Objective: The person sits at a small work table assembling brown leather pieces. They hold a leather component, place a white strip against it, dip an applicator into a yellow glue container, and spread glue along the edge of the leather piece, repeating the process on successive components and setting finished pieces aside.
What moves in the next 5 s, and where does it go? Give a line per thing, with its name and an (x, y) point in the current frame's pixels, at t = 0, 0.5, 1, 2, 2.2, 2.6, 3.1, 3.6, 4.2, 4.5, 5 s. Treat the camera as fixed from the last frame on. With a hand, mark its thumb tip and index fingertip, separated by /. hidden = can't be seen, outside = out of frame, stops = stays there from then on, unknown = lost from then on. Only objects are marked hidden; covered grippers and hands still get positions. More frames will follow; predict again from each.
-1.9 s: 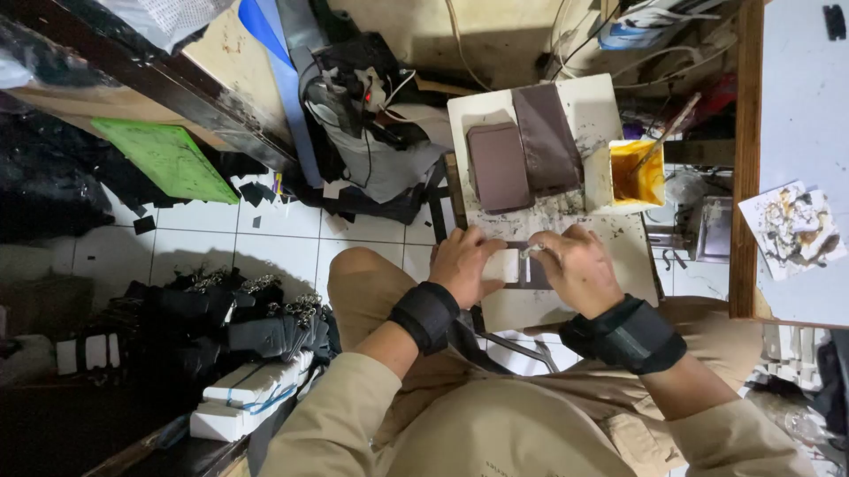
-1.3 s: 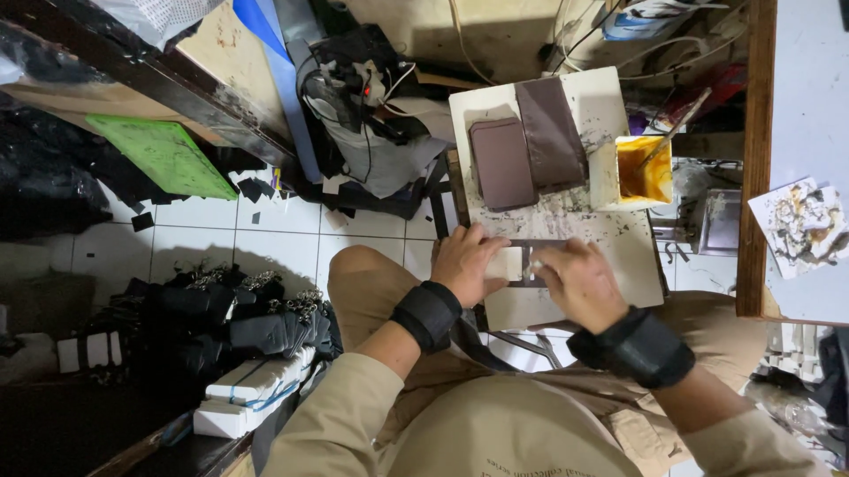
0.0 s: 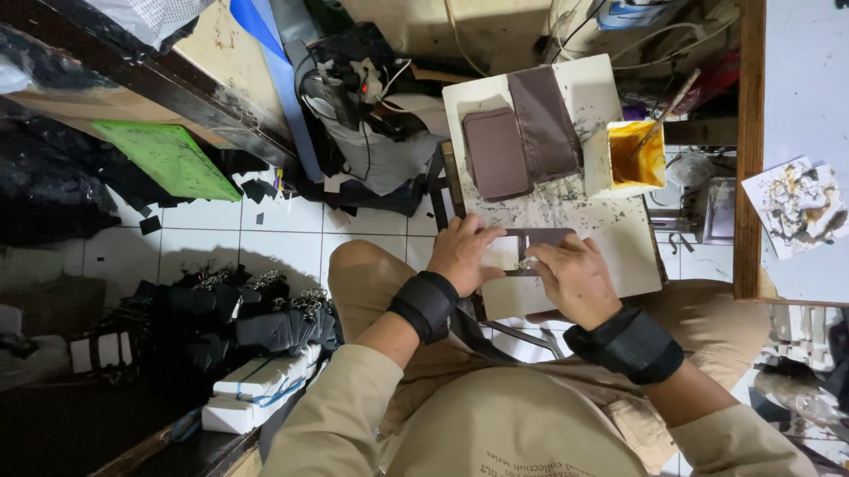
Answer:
small white glue applicator: (528, 264) (631, 184) (636, 150) (554, 229) (552, 230) (552, 230) (554, 254) (564, 258) (511, 246) (513, 245) (514, 275)
slotted brown leather panel: (541, 242) (548, 248) (556, 259) (528, 258) (526, 260) (525, 259) (524, 262) (521, 265) (518, 271) (517, 271) (521, 263)
white strip: (501, 253) (496, 247) (537, 212) (524, 206) (524, 208) (522, 206) (522, 211) stops
left hand: (502, 275)/(502, 235) (480, 254)/(461, 218) (523, 204)/(534, 179) (505, 207)/(527, 172) (502, 209)/(528, 173) (500, 211)/(529, 173) (500, 205)/(516, 172) (501, 207)/(511, 182) (508, 211)/(520, 191) stops
right hand: (539, 266)/(529, 255) (643, 189)/(649, 173) (642, 154)/(637, 139) (560, 233)/(555, 219) (561, 234)/(556, 222) (556, 234)/(551, 223) (556, 257)/(553, 245) (580, 264)/(568, 253) (523, 252)/(514, 241) (524, 251)/(514, 239) (520, 281)/(509, 271)

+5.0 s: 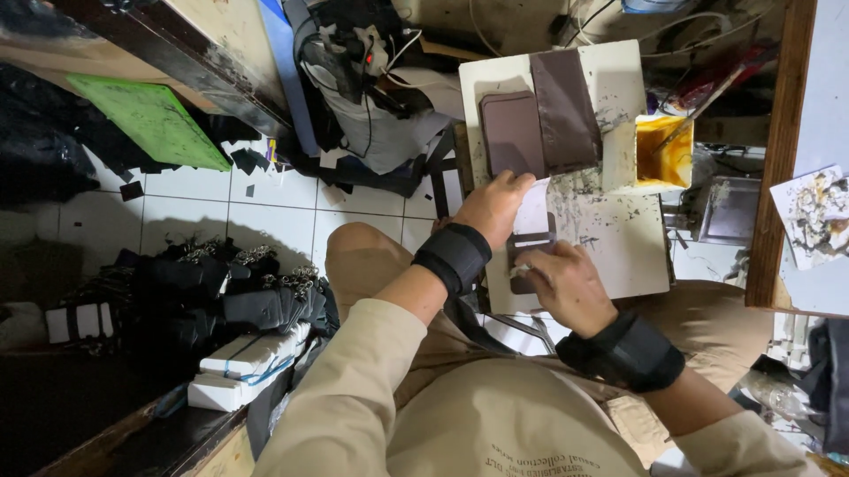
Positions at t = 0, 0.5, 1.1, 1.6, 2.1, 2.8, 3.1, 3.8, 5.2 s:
small white glue applicator: (520, 270) (594, 235) (597, 213) stops
slotted brown leather panel: (529, 258) (538, 252) (538, 252) (538, 252) (538, 252) (529, 240) stops
brown lining sheet: (565, 110) (565, 110) (552, 102) (598, 246) (559, 293) (530, 287) stops
left hand: (514, 198)/(529, 183) (522, 181)/(537, 161) (545, 183)/(539, 131) (531, 340)/(591, 311) (512, 283)/(508, 282) (508, 267)/(496, 275) (511, 264)/(495, 273) (506, 262)/(490, 275) (497, 287)/(503, 249)
right hand: (525, 276)/(514, 266) (599, 239)/(597, 228) (592, 242)/(592, 223) (593, 240)/(586, 231) (546, 276)/(539, 271) (534, 258)/(551, 260) (534, 252)/(551, 253) (539, 249)/(560, 245) (512, 284)/(514, 244)

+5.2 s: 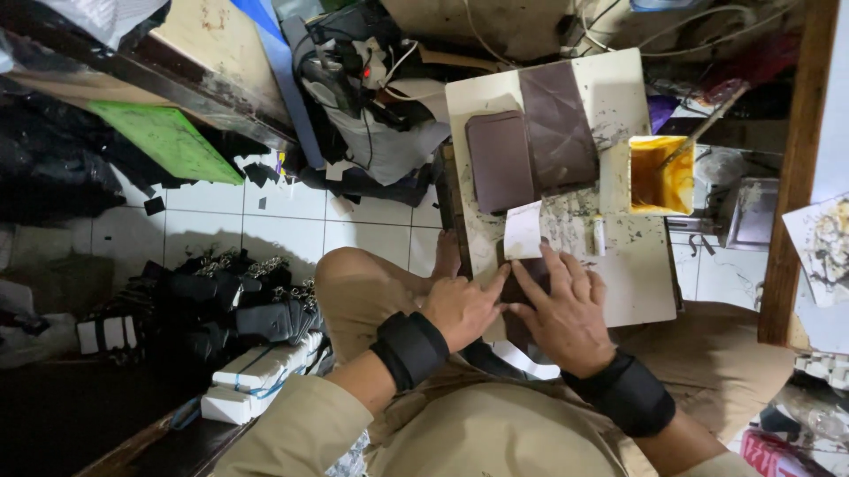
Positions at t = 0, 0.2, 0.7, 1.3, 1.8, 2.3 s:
slotted brown leather panel: (523, 265) (523, 264) (524, 271) (523, 269) (483, 302) hidden
white strip: (523, 231) (523, 231) (523, 231) (523, 231) (514, 284) hidden
brown lining sheet: (525, 307) (526, 306) (535, 316) (530, 318) (468, 329) hidden
left hand: (498, 305)/(505, 266) (498, 301)/(504, 263) (544, 360)/(560, 291) (529, 376)/(570, 325) (492, 291)/(478, 217) (500, 273)/(500, 231)
right hand: (513, 304)/(515, 262) (527, 300)/(536, 259) (566, 285)/(550, 235) (580, 288)/(560, 241) (558, 298)/(550, 259) (529, 296)/(518, 255)

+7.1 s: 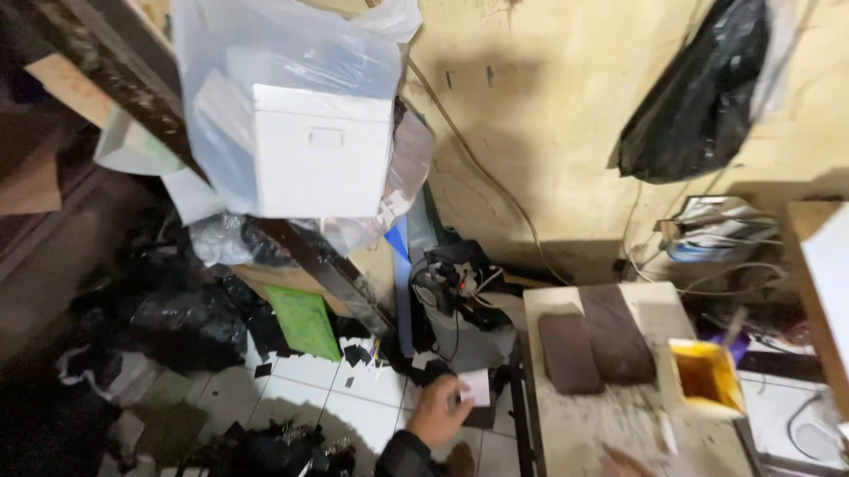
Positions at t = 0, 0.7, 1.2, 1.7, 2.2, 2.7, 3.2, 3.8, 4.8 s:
slotted brown leather panel: (478, 413) (606, 449) (581, 407) (585, 399) (573, 400) (556, 390) (551, 392) (546, 391) (531, 379)
white strip: (474, 388) (620, 402) (625, 375) (645, 352) (618, 370) (606, 386) (600, 389) (593, 383) (571, 376)
brown lining sheet: hidden outside (553, 449) (544, 432) (539, 420) (521, 411) (513, 410) (511, 404) (504, 395)
left hand: (471, 403)/(469, 393) (596, 432)/(584, 377) (578, 418)/(573, 405) (580, 403)/(569, 401) (570, 398)/(560, 388) (546, 387)/(540, 378) (543, 381)/(539, 379) (538, 372)/(543, 374) (522, 367)/(534, 345)
right hand: (605, 456)/(601, 451) (625, 396)/(615, 393) (632, 367)/(632, 355) (646, 358)/(657, 347) (617, 377)/(626, 366) (591, 392)/(596, 382) (584, 394)/(588, 383) (580, 393)/(582, 382) (583, 371)/(576, 354)

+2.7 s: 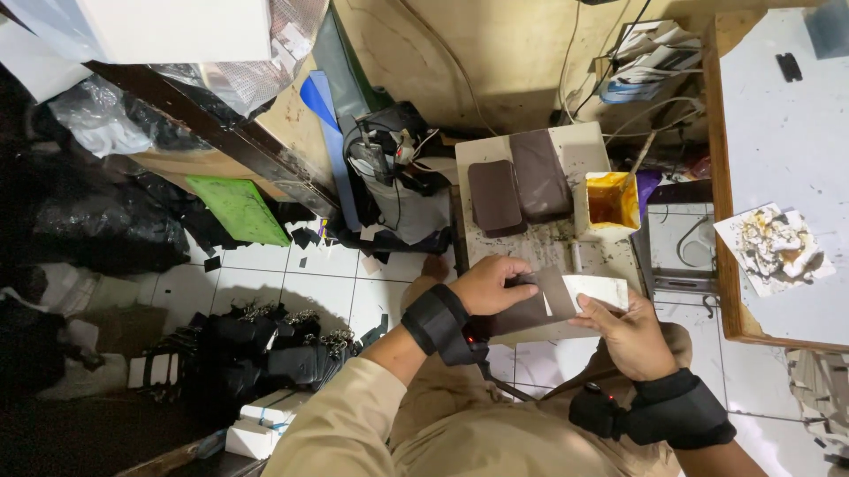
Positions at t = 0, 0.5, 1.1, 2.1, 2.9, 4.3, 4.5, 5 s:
small white glue applicator: (576, 256) (576, 256) (576, 256) (576, 256) (598, 145) (619, 159) (601, 177) (524, 241)
slotted brown leather panel: (544, 297) (540, 300) (536, 301) (524, 291) stops
white strip: (594, 293) (589, 296) (584, 294) (564, 289) stops
brown lining sheet: (508, 315) (502, 316) (500, 312) (497, 306) (503, 294) (506, 293) stops
left hand: (533, 293)/(530, 286) (532, 289)/(530, 290) (528, 282)/(535, 286) (515, 280)/(530, 260) (514, 312)/(511, 263) (514, 302)/(513, 271) stops
right hand: (577, 298)/(585, 290) (572, 301)/(577, 291) (569, 302)/(573, 293) (577, 283)/(571, 268) (630, 204)/(630, 198) (636, 202)/(631, 192) (623, 219)/(615, 208) (553, 267)/(547, 254)

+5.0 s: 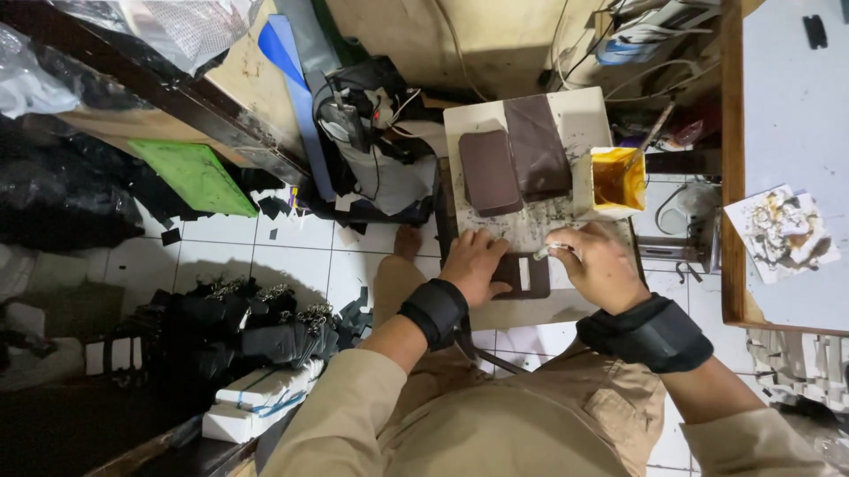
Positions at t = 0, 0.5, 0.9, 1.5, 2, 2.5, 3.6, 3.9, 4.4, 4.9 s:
small white glue applicator: (548, 250) (537, 255) (539, 262) (541, 284) (539, 272) (537, 252) (624, 202) (603, 174) (613, 178) (572, 239)
white strip: (560, 273) (560, 273) (560, 273) hidden hidden hidden (561, 274) (545, 232) (535, 239) (508, 219)
brown lining sheet: (503, 274) (502, 279) (503, 274) (503, 275) (503, 275) (504, 274) (492, 287) (484, 299) (488, 312) (516, 303)
left hand: (509, 289)/(505, 254) (509, 292)/(504, 256) (510, 290)/(503, 254) (511, 289)/(503, 254) (511, 290)/(504, 254) (509, 289)/(504, 255) (501, 280)/(500, 244) (509, 267)/(498, 250) (501, 282)/(491, 265) (517, 275)/(494, 257)
right hand: (548, 252)/(542, 239) (548, 257)/(539, 247) (550, 264)/(538, 255) (549, 281)/(540, 277) (546, 270)/(538, 262) (547, 256)/(539, 245) (635, 212)/(634, 193) (611, 179)/(609, 168) (624, 173)/(622, 161) (589, 235)/(577, 224)

